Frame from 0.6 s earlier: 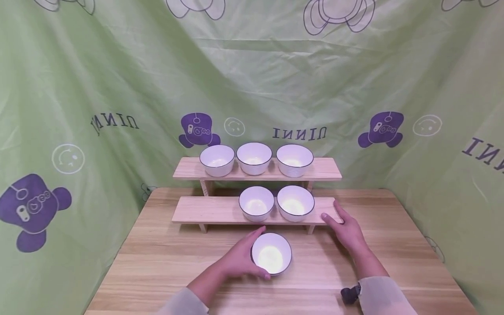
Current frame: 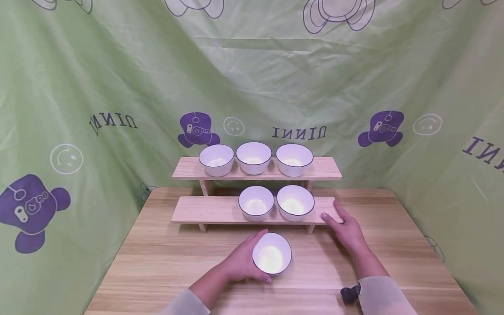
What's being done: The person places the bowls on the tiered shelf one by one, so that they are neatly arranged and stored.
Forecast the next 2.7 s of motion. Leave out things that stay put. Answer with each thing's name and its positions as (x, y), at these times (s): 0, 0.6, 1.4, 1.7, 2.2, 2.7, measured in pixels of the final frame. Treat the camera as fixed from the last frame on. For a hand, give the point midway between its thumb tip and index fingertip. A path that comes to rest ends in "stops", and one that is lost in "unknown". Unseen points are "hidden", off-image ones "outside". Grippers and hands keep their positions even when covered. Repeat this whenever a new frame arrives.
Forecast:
white bowl with dark rim: (272, 255) (268, 251) (254, 245) (244, 243) (229, 233) (220, 220)
left hand: (269, 255) (266, 251) (253, 246) (243, 244) (228, 234) (219, 223)

